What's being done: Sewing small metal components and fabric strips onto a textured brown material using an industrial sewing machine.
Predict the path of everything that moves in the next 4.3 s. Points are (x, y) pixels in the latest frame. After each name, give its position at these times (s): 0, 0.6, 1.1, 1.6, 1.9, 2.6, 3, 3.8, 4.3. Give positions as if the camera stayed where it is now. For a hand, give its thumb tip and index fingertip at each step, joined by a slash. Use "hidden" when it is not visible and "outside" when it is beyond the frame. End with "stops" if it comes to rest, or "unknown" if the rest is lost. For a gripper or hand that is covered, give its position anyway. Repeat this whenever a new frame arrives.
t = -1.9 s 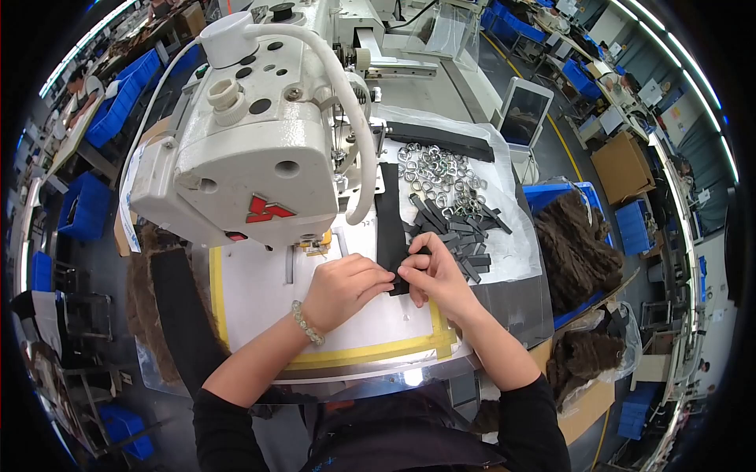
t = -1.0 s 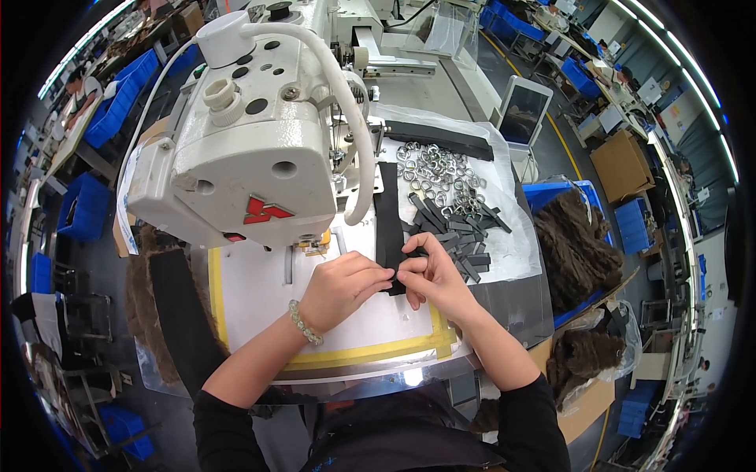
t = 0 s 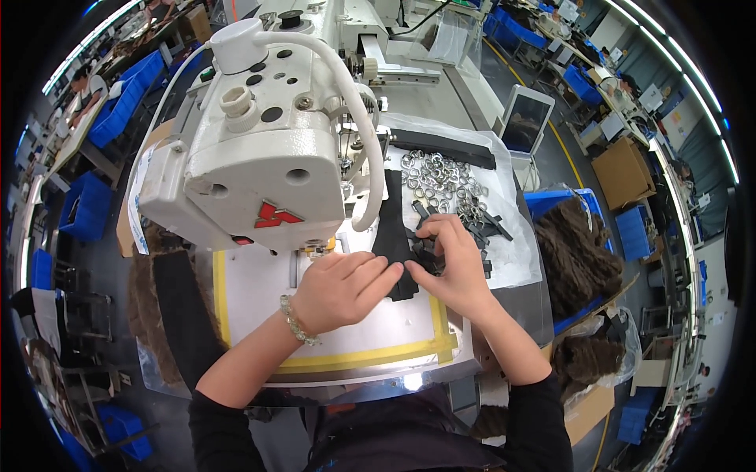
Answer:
long black fabric strip: (395, 234) (401, 227) (418, 226) (405, 240) (371, 251) (361, 260) (330, 257) (326, 260) hidden
left hand: (375, 276)/(393, 266) (404, 293)/(418, 283) (398, 284)/(418, 269) (388, 308)/(417, 302) (369, 337)/(389, 326) (354, 326)/(361, 320) (334, 287)/(336, 279) (349, 310)/(346, 274) (345, 305)/(338, 277)
right hand: (415, 262)/(427, 237) (391, 177)/(417, 153) (414, 176)/(411, 167) (415, 215)/(411, 181) (381, 292)/(364, 260) (383, 262)/(358, 231) (386, 265)/(367, 245) (371, 286)/(355, 268) (371, 286)/(354, 269)

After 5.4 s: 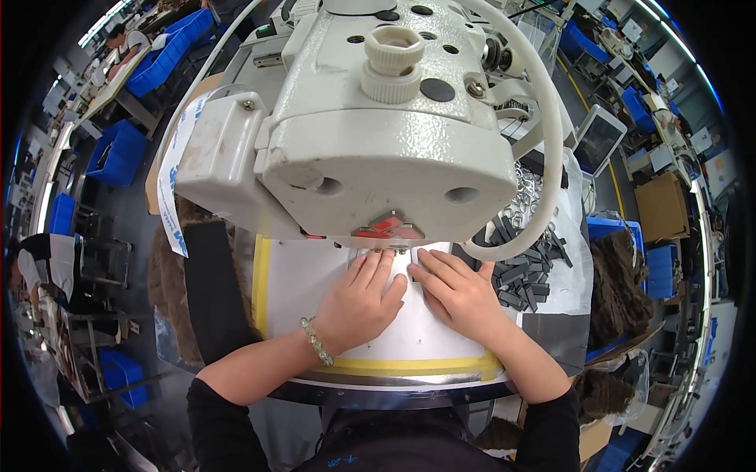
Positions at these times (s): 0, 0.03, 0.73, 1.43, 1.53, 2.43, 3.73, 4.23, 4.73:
brown fur panel: hidden hidden hidden (614, 295) (615, 294) (656, 288) (406, 355) (382, 354) (380, 355)
left hand: (395, 302)/(397, 277) (395, 301)/(397, 277) (395, 302)/(395, 279) (400, 317)/(403, 306) (407, 326)/(411, 312) (411, 341)/(420, 333) (175, 256)/(159, 237) (359, 339)/(384, 325) (354, 344)/(368, 329)
right hand: (430, 289)/(414, 269) (430, 289)/(414, 269) (427, 291)/(414, 269) (625, 275)/(633, 267) (606, 292)/(613, 281) (664, 286)/(663, 276) (431, 338)/(439, 335) (416, 368)/(410, 333) (411, 344)/(396, 292)

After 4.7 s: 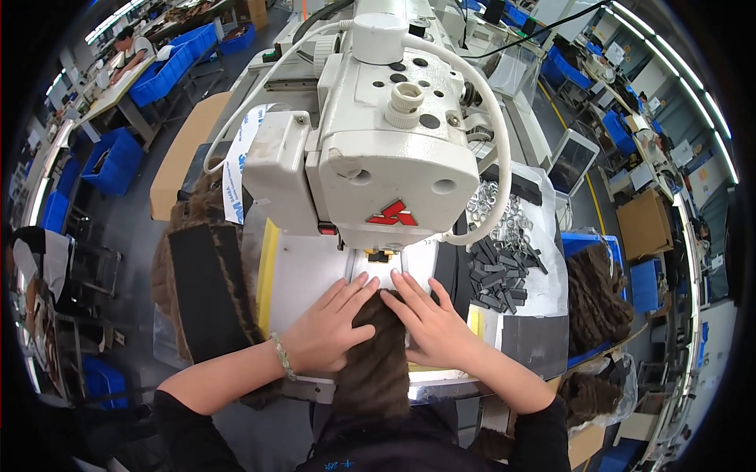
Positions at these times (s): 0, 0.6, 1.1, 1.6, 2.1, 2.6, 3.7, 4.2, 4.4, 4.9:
brown fur panel: (374, 354) (376, 356) (379, 343) (374, 341) (371, 342) (373, 343) (373, 336) stops
left hand: (350, 344)/(363, 330) (371, 334)/(373, 321) (371, 305)/(368, 297) (361, 298)/(359, 289) (362, 293)/(356, 287) (361, 287)/(356, 291) (353, 279)/(359, 269) (359, 285)/(356, 282) (358, 285)/(355, 282) (348, 305)/(373, 282)
right hand: (402, 345)/(388, 295) (394, 329)/(387, 316) (400, 298)/(395, 286) (399, 285)/(395, 281) (403, 280)/(398, 280) (402, 283)/(399, 280) (401, 284)/(396, 280) (404, 288)/(397, 279) (403, 285)/(396, 276) (411, 340)/(394, 320)

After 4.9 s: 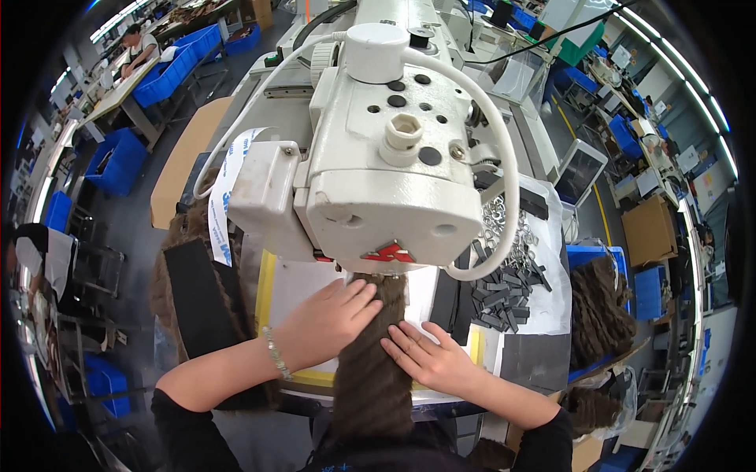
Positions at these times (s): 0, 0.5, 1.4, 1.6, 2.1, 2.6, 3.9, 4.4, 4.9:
small dark fabric tab: hidden hidden (512, 287) (513, 287) (509, 296) hidden hidden (397, 377) (396, 370)
metal D-ring: hidden hidden hidden hidden hidden hidden (442, 323) (400, 370) (400, 364)
left hand: (346, 323)/(372, 300) (371, 315)/(388, 303) (366, 367)/(390, 353) (366, 364)/(389, 351) (366, 355)/(389, 347) (387, 418)/(414, 416) (350, 388)/(359, 380) (381, 398)/(393, 389) (387, 388)/(392, 383)
right hand: (410, 358)/(393, 338) (403, 360)/(390, 338) (508, 292)/(511, 281) (511, 295)/(509, 285) (510, 299)/(510, 297) (407, 412)/(398, 407) (453, 326)/(441, 316) (407, 373)/(396, 362) (403, 372)/(394, 353)

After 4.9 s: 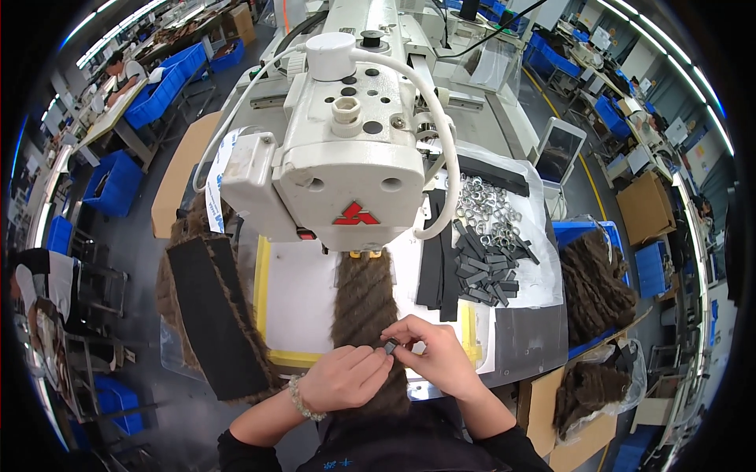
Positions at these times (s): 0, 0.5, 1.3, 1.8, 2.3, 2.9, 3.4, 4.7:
small dark fabric tab: (389, 347) (387, 335) (385, 337) (364, 321) (365, 274) (368, 267) (370, 262) (368, 260)
metal D-ring: (392, 342) (388, 331) (379, 328) (375, 337) (366, 281) (370, 272) (373, 265) (368, 265)
left hand: (381, 365)/(385, 360) (381, 353)/(384, 348) (379, 360)/(385, 348) (356, 348)/(367, 340) (351, 297)/(358, 291) (350, 281)/(361, 262) (350, 284)/(361, 270) (352, 277)/(361, 258)
right hand: (396, 350)/(385, 331) (398, 336)/(391, 322) (389, 336)/(384, 323) (380, 336)/(369, 322) (372, 288)/(374, 283) (387, 264)/(389, 258) (378, 271)/(379, 262) (380, 275)/(375, 267)

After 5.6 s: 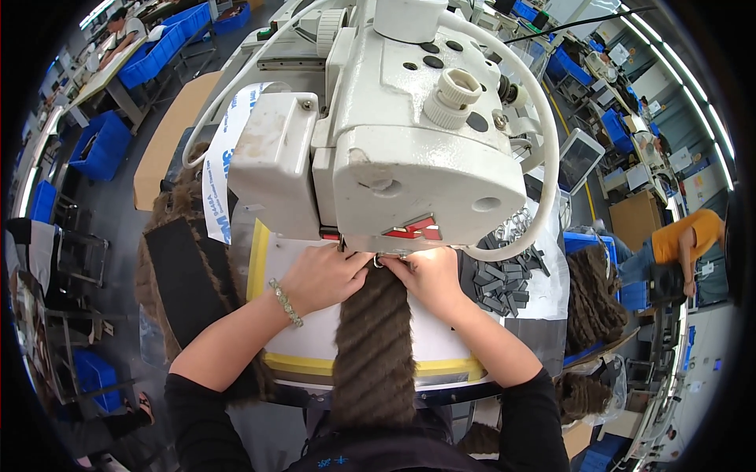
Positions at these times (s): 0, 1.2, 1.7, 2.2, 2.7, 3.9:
left hand: (361, 269)/(368, 254) (370, 277)/(377, 256) (370, 274)/(375, 257) (366, 277)/(375, 256) (373, 282)/(370, 251) (342, 321)/(345, 268)
right hand: (385, 260)/(387, 252) (398, 264)/(395, 254) (401, 264)/(391, 252) (400, 261)/(393, 252) (393, 261)/(394, 253) (417, 323)/(412, 287)

